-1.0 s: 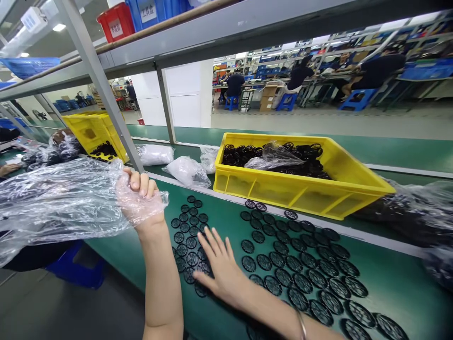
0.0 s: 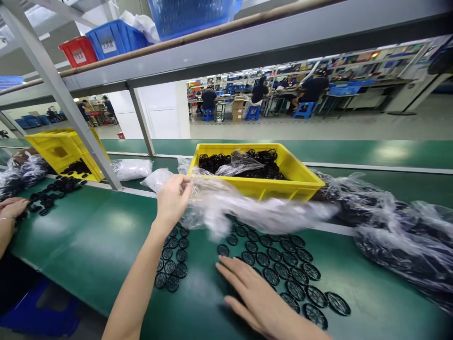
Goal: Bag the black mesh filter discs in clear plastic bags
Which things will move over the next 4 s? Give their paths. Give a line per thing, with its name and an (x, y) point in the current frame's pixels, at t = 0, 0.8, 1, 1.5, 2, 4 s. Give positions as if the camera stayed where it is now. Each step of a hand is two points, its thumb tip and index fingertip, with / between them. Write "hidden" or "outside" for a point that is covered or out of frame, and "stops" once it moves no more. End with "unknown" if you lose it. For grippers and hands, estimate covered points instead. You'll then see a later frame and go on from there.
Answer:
clear plastic bag: (244, 208) (242, 216) (240, 241) (262, 232) (174, 196) hidden
left hand: (197, 184)/(194, 186) (234, 224)/(221, 208) (230, 223)/(224, 218) (249, 210)/(242, 209) (160, 174)/(163, 172) unknown
right hand: (228, 296)/(216, 269) (259, 216)/(253, 216) (263, 231)/(252, 232) (253, 281)/(239, 251) (375, 288)/(360, 281) outside

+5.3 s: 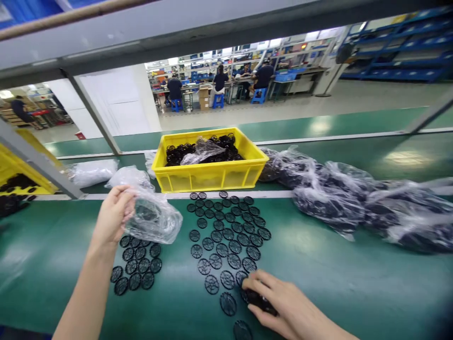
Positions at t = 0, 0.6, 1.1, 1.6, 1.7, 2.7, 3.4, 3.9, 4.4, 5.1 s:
clear plastic bag: (152, 216) (169, 211) (164, 197) (165, 199) (166, 200) hidden (173, 210) (172, 205) (176, 207) (175, 207)
stack of black mesh discs: hidden hidden hidden (256, 339) (258, 302) (233, 306) (214, 249) hidden hidden hidden
stack of black mesh discs: hidden hidden hidden hidden hidden hidden hidden hidden (243, 265) (254, 262)
left hand: (139, 190)/(132, 189) (173, 182)/(172, 183) (161, 164)/(152, 166) (156, 167)/(150, 169) (157, 167)/(151, 170) unknown
right hand: (252, 300)/(241, 289) (145, 198)/(144, 194) (179, 213)/(170, 210) (251, 337)/(249, 330) (253, 302)/(244, 287) (237, 313)/(224, 302) (204, 254)/(196, 242) (236, 231)/(222, 221) (239, 265)/(235, 257) (249, 259)/(245, 252)

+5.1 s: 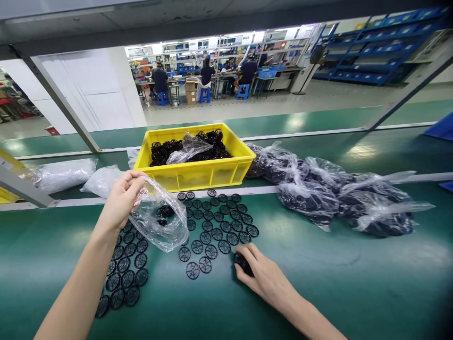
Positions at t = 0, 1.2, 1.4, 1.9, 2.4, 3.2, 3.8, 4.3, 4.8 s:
clear plastic bag: (160, 215) (155, 220) (156, 220) (163, 240) (163, 215) (165, 216) (164, 219) stops
stack of black mesh discs: (243, 263) (207, 275) (194, 271) hidden hidden hidden hidden hidden hidden
stack of black mesh discs: hidden hidden hidden hidden (254, 230) (237, 241) (242, 236) (227, 236) (210, 238)
left hand: (150, 177)/(147, 178) (140, 183)/(139, 185) (142, 183)/(141, 186) (163, 185)/(163, 184) (154, 174)/(151, 176) (154, 179)/(151, 182) (152, 181)/(150, 183) (151, 183)/(149, 186) (149, 183)/(148, 188)
right hand: (239, 261)/(235, 253) (208, 276)/(197, 267) (198, 280)/(186, 271) (157, 229)/(150, 213) (265, 234)/(255, 227) (239, 247)/(232, 238) (239, 234)/(235, 228) (226, 237)/(219, 230) (213, 244)/(204, 234)

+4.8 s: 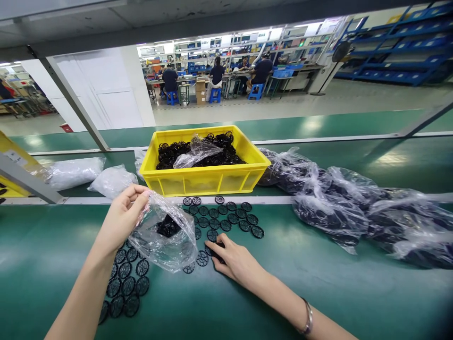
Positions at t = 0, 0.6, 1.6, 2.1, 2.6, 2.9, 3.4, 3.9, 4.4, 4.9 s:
clear plastic bag: (164, 232) (164, 244) (158, 219) (158, 219) (159, 221) (169, 225) (167, 217) stops
stack of black mesh discs: (215, 250) (159, 223) hidden hidden hidden hidden hidden hidden hidden hidden
stack of black mesh discs: hidden hidden (196, 267) (190, 256) (201, 249) (220, 231) hidden hidden hidden hidden
stack of black mesh discs: hidden hidden hidden hidden hidden hidden hidden (250, 227) (255, 223) (256, 208)
left hand: (153, 191)/(151, 195) (169, 183)/(170, 185) (150, 176)/(150, 179) (150, 178)/(150, 183) (152, 178)/(152, 183) (168, 183)/(169, 187) (162, 174)/(161, 178) (167, 177)/(163, 181) (165, 179)/(160, 185) (161, 180)/(157, 184)
right hand: (218, 257)/(209, 245) (161, 231)/(155, 208) (195, 271)/(187, 259) (191, 258)/(183, 245) (201, 245)/(197, 241) (208, 231)/(204, 218) (243, 209)/(237, 203) (249, 230)/(246, 223) (253, 222)/(254, 218) (252, 211)/(246, 205)

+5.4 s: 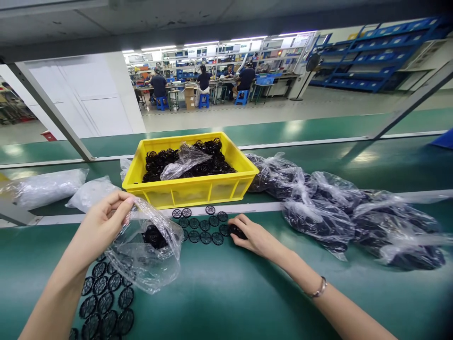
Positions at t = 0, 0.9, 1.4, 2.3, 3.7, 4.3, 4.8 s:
clear plastic bag: (147, 246) (141, 247) (146, 235) (149, 234) (135, 246) (140, 251) (135, 227)
stack of black mesh discs: (236, 231) (153, 241) hidden hidden hidden hidden hidden
stack of black mesh discs: hidden hidden (229, 221) (213, 211) (217, 242) (200, 230) hidden
left hand: (138, 200)/(135, 205) (146, 191)/(147, 195) (135, 189)/(135, 194) (136, 191)/(135, 198) (124, 198)/(126, 204) (134, 196)/(137, 203) (118, 174)/(118, 177)
right hand: (232, 233)/(227, 226) (154, 243)/(146, 226) (225, 225)/(222, 219) (211, 214)/(207, 208) (214, 245)/(207, 239) (197, 235)/(190, 224) (166, 209)/(158, 205)

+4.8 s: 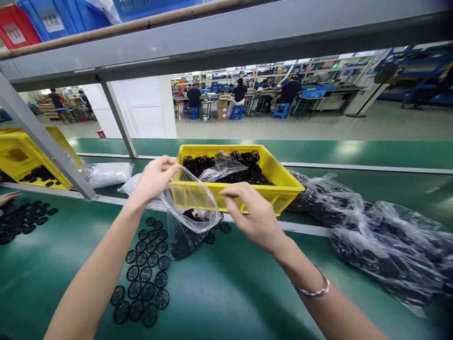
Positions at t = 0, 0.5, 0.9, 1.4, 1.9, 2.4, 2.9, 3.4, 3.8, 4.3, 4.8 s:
clear plastic bag: (190, 212) (183, 213) (183, 211) (182, 210) (182, 211) (190, 209) (189, 217) (268, 256) outside (296, 312) (277, 282)
stack of black mesh discs: hidden (215, 239) (218, 227) (208, 234) (222, 219) (220, 211) hidden hidden hidden hidden hidden
left hand: (183, 168)/(181, 171) (176, 165)/(172, 168) (173, 166)/(171, 170) (172, 165)/(169, 169) (172, 166)/(170, 170) (184, 170)/(183, 175) (185, 164)/(187, 170) (219, 208)/(211, 206) (290, 236)/(279, 239) (302, 289)/(290, 250) (297, 290)/(288, 239)
right hand: (218, 203)/(210, 199) (214, 241)/(210, 232) (217, 232)/(213, 223) (207, 234)/(203, 228) (220, 218)/(216, 215) (218, 211)/(215, 205) (199, 211)/(197, 204) (337, 196)/(331, 214) (352, 282)/(292, 236) (289, 243)/(259, 240) (280, 242)/(254, 230)

